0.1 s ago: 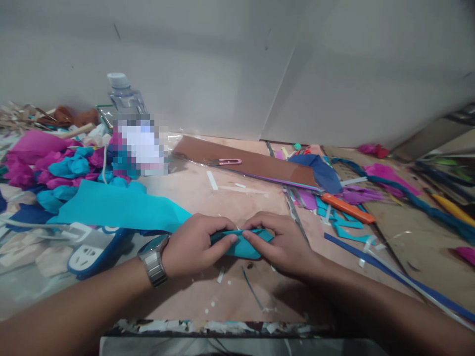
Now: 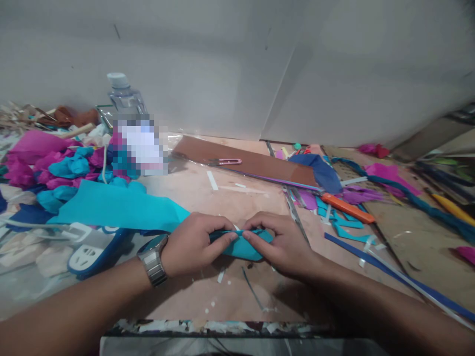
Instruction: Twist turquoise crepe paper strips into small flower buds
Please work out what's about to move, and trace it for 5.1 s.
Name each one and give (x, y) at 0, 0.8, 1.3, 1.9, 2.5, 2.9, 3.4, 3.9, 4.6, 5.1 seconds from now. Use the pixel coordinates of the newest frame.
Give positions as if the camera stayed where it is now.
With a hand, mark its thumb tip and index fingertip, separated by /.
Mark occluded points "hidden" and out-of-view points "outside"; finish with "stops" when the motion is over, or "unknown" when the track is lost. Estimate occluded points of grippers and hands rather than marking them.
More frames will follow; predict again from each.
left hand: (235, 236)/(238, 241) (238, 237)/(235, 247) (225, 240)/(231, 248) (239, 233)/(230, 248) (241, 237)/(231, 246) (239, 237)/(230, 245) (239, 237)/(237, 243) (240, 236)/(238, 243) (239, 237)/(235, 241) (241, 239)/(237, 244)
right hand: (245, 232)/(243, 234) (243, 237)/(239, 236) (245, 240)/(238, 240) (245, 242)/(238, 241) (246, 242)/(237, 241) (246, 241)/(238, 238) (244, 240)/(239, 236) stops

